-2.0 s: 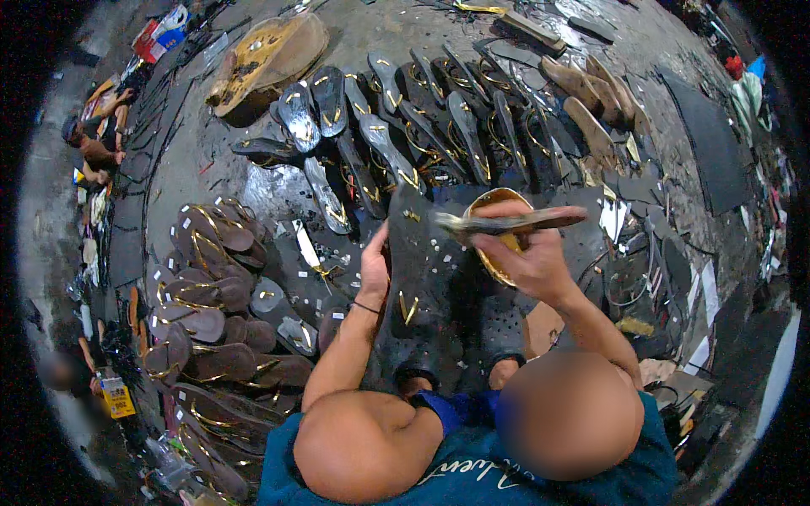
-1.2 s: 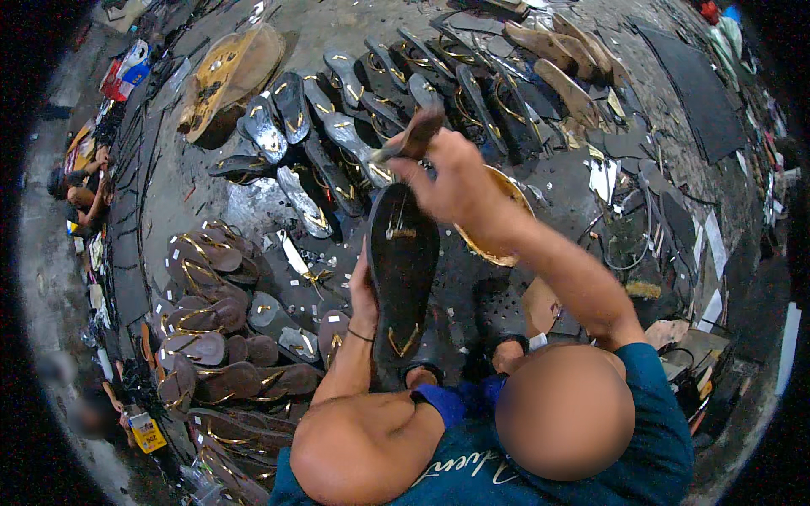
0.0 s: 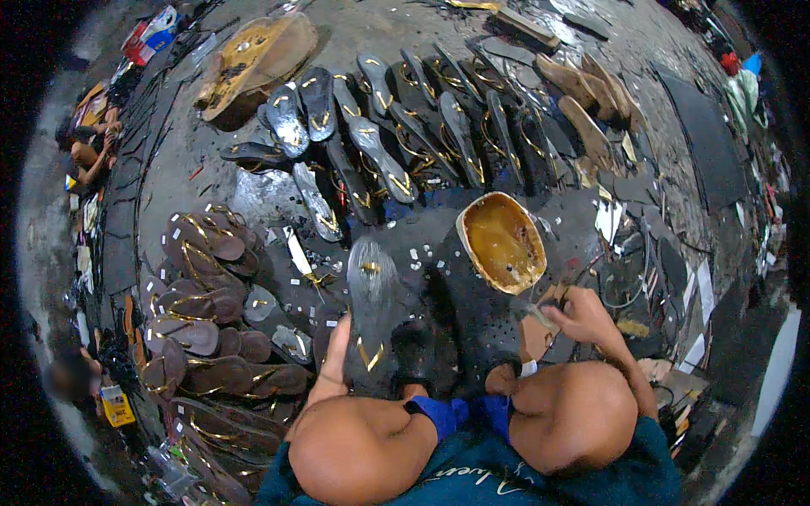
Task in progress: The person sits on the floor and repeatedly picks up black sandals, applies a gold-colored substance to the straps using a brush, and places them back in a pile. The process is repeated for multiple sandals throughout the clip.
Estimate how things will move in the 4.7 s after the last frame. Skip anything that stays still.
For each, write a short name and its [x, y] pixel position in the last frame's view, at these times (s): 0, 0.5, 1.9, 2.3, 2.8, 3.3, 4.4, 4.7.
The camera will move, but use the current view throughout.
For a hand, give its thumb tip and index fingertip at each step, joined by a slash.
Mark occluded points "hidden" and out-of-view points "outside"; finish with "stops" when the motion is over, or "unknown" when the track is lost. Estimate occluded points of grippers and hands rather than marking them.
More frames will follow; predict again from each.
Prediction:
wooden-handled glue brush: [547, 307] [421, 301] [437, 297] [429, 304] [519, 248] [541, 250] [412, 302] [448, 219]
black-soled sandal with gold straps: [373, 310] [349, 222] [349, 217] [371, 168] [351, 84] stops
black-soled sandal with gold straps: [331, 341] [331, 341] [331, 341] [331, 341] [331, 341] [364, 337] [394, 276] [396, 283]
left hand: [346, 304]/[378, 302] [323, 238]/[363, 224] [322, 216]/[354, 201] [347, 175]/[371, 166] [351, 191]/[330, 177] [373, 327]/[354, 310] [354, 239]/[381, 225] [350, 245]/[389, 227]
right hand: [550, 318]/[555, 300] [417, 308]/[392, 291] [421, 312]/[400, 295] [426, 323]/[413, 303] [501, 263]/[502, 254] [537, 260]/[553, 256] [417, 310]/[384, 295] [434, 236]/[429, 209]

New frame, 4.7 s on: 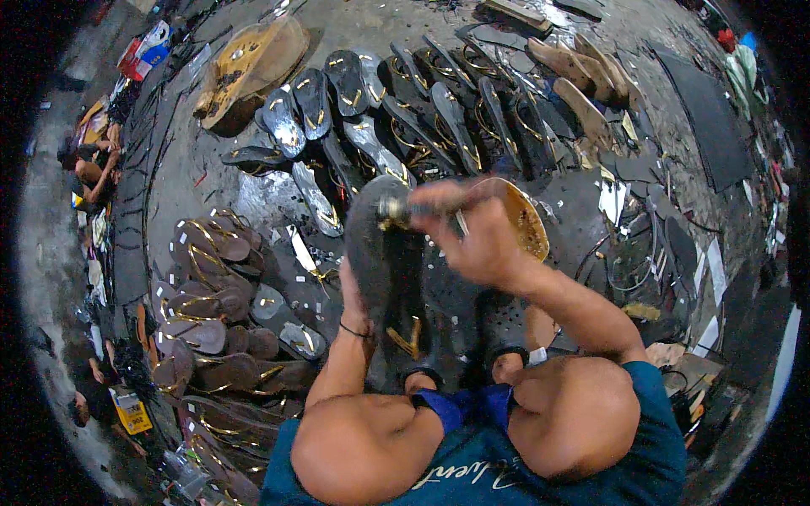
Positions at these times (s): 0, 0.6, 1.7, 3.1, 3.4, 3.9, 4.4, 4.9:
wooden-handled glue brush: [437, 205] [428, 198] [461, 201] [418, 315] [426, 306] [469, 252] [537, 218] [537, 235]
black-soled sandal with gold straps: [389, 272] [372, 266] [362, 213] [387, 208] [348, 207] [390, 128] [378, 69] [378, 69]
left hand: [347, 238]/[385, 218] [327, 243]/[362, 218] [337, 227]/[377, 216] [352, 215]/[385, 201] [315, 220]/[346, 198] [371, 137]/[386, 131] [370, 138]/[376, 134] [333, 356]/[313, 344]
right hand: [425, 223]/[417, 196] [418, 218]/[410, 197] [423, 245]/[416, 217] [402, 294]/[365, 272] [417, 304]/[391, 297] [450, 277]/[447, 259] [520, 228]/[522, 223] [536, 241]/[549, 233]

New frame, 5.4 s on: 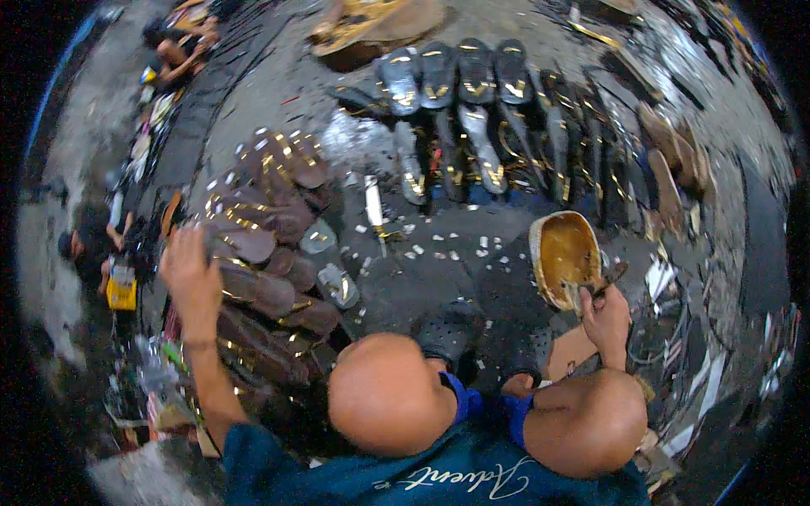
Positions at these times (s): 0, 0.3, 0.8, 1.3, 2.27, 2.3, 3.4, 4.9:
wooden-handled glue brush: [597, 286] [592, 287] [600, 305] [610, 224] [568, 181] [562, 179] [596, 254] [474, 327]
black-soled sandal with gold straps: [200, 247] [456, 239] [478, 250] [496, 217] [482, 259] [482, 260] [449, 274] [474, 189]
left hand: [212, 257]/[199, 223] [420, 294]/[442, 277] [496, 276]/[498, 241] [495, 194]/[514, 197] [458, 210]/[499, 207] [454, 209]/[494, 205] [406, 262]/[432, 262] [446, 183]/[478, 183]
right hand: [585, 295]/[599, 297] [579, 300]/[595, 300] [587, 319]/[596, 314] [588, 228]/[591, 208] [550, 181]/[555, 167] [549, 181]/[554, 169] [585, 256]/[591, 248] [474, 316]/[456, 289]

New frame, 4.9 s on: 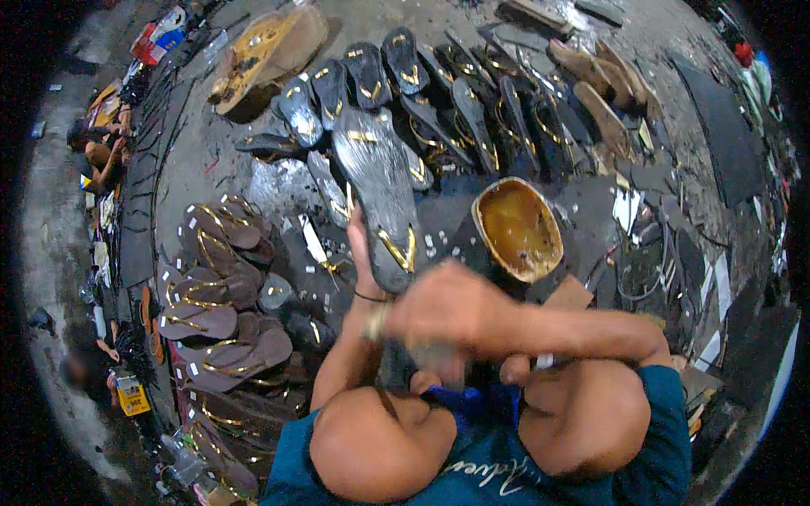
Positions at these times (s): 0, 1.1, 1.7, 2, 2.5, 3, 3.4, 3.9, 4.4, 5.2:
wooden-handled glue brush: [424, 342] [445, 268] [547, 239] [551, 222] [557, 251] [560, 245] [520, 177] [424, 265] [429, 217] [474, 136]
black-soled sandal with gold straps: [382, 196] [387, 185] [443, 49] stops
black-soled sandal with gold straps: [206, 242] [206, 242] [206, 242] [206, 242] [190, 248] [403, 273] [411, 266] [406, 248] [426, 268] [410, 265]
left hand: [355, 200]/[385, 188] [362, 187]/[387, 172] [423, 62]/[433, 62] [420, 218]/[420, 206] [208, 246]/[208, 245] [437, 294]/[424, 267] [436, 297]/[441, 258] [380, 220]/[393, 198] [380, 231]/[410, 209] [365, 224]/[399, 200]
right hand: [422, 329]/[388, 312] [436, 290]/[417, 266] [533, 251]/[535, 240] [548, 225]/[554, 216] [555, 264]/[568, 259] [552, 258]/[550, 259] [528, 177]/[509, 181] [433, 267]/[405, 256] [432, 226]/[412, 210] [453, 161]/[450, 142]

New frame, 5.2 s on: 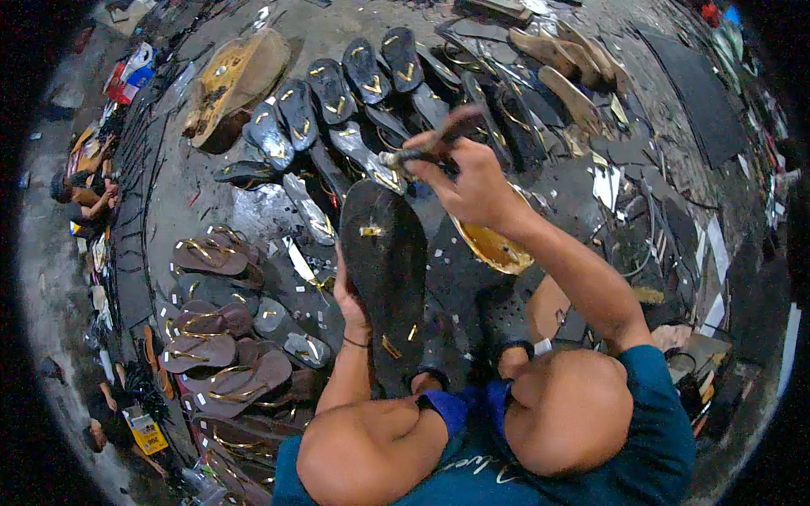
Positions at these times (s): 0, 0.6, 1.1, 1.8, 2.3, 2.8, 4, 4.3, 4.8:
wooden-handled glue brush: [433, 143] [543, 191] [524, 197] [418, 309] [405, 314] [444, 122] [404, 320] [436, 297] [446, 277]
black-soled sandal with gold straps: [385, 278] [372, 322] [360, 234] [338, 212] [370, 206] [362, 222] [377, 210] [348, 215] [279, 207]
left hand: [340, 243]/[371, 215] [323, 300]/[342, 283] [343, 240]/[371, 224] [321, 220]/[349, 204] [354, 210]/[387, 200] [348, 226]/[372, 206] [342, 226]/[376, 208] [323, 214]/[348, 194] [270, 225]/[280, 214]
right hand: [415, 170]/[410, 152] [520, 207]/[524, 195] [529, 200]/[511, 200] [416, 320]/[381, 306] [403, 299]/[365, 287] [421, 144]/[422, 135] [399, 309]/[362, 290] [421, 306]/[395, 287] [442, 300]/[436, 286]

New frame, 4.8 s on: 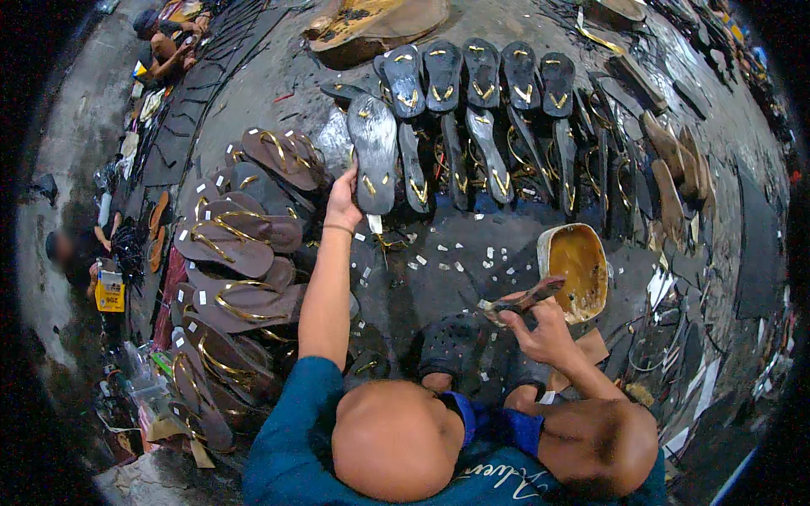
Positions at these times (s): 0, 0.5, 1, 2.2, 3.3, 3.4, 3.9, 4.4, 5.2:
wooden-handled glue brush: [519, 300] [558, 281] [611, 265] [532, 277] [600, 267] [631, 272] [609, 248] [573, 252] [515, 368]
black-soled sandal with gold straps: [281, 157] [257, 161] [452, 239] [518, 278] [447, 310] [433, 301] [527, 223] [515, 214] [521, 205]
left hand: [357, 164]/[372, 159] [292, 146]/[267, 147] [427, 283]/[431, 260] [429, 227]/[481, 222] [399, 302]/[430, 300] [393, 301]/[423, 300] [463, 208]/[501, 212] [439, 196]/[479, 199] [450, 205]/[488, 204]
right hand: [505, 318]/[506, 303] [539, 289]/[541, 278] [598, 269]/[608, 266] [513, 287]/[513, 273] [591, 264]/[597, 259] [613, 271]/[620, 267] [592, 256]/[586, 235] [543, 256]/[549, 230] [497, 340]/[486, 327]

